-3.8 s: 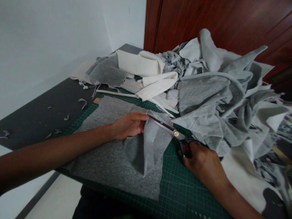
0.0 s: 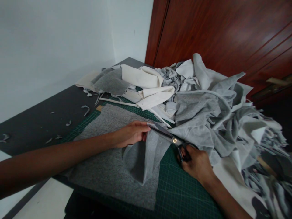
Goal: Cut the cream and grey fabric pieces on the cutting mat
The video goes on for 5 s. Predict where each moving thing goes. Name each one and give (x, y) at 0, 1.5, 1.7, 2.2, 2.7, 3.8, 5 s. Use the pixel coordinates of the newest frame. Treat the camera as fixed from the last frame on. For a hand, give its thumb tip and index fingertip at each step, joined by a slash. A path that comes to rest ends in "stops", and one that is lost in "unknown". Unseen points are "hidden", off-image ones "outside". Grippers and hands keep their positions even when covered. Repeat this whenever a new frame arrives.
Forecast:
black-handled tailor's scissors: (174, 141) (172, 143) stops
left hand: (152, 130)/(151, 133) (155, 132)/(152, 137) (155, 132)/(153, 137) (154, 132)/(150, 139) (155, 135)/(152, 141) (155, 136)/(155, 139) (154, 133)/(150, 139)
right hand: (183, 154)/(185, 157) (182, 160)/(182, 165) stops

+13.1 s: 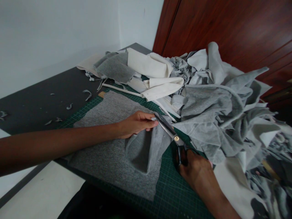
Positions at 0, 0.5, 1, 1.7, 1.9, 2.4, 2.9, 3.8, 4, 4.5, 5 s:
black-handled tailor's scissors: (177, 138) (176, 139) (177, 138) (175, 139) (175, 138) (175, 140) (175, 139) (180, 133) (180, 136) (175, 141) (177, 138)
left hand: (159, 123)/(156, 129) (160, 124)/(156, 129) (159, 123)/(156, 128) (158, 123)/(153, 128) (159, 123)/(155, 129) (160, 124)/(156, 129) (159, 123)/(155, 128) (161, 122)/(160, 126) (161, 122)/(160, 126) (158, 126)/(158, 124) (159, 121)/(158, 123)

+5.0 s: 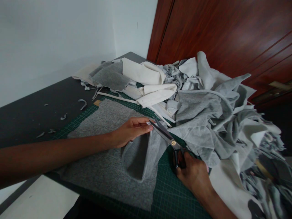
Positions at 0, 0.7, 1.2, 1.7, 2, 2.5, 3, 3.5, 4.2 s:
left hand: (153, 128)/(153, 130) (154, 129)/(153, 134) (154, 129)/(153, 133) (154, 129)/(156, 132) (154, 129)/(151, 135) (153, 130)/(155, 132) (153, 129)/(151, 136) (154, 130)/(153, 134) (155, 131)/(151, 137)

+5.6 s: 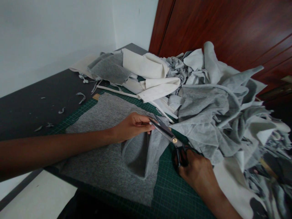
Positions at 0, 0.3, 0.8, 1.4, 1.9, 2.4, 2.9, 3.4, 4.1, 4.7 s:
left hand: (155, 129)/(155, 132) (155, 128)/(155, 132) (155, 129)/(151, 134) (155, 129)/(157, 131) (155, 129)/(150, 135) stops

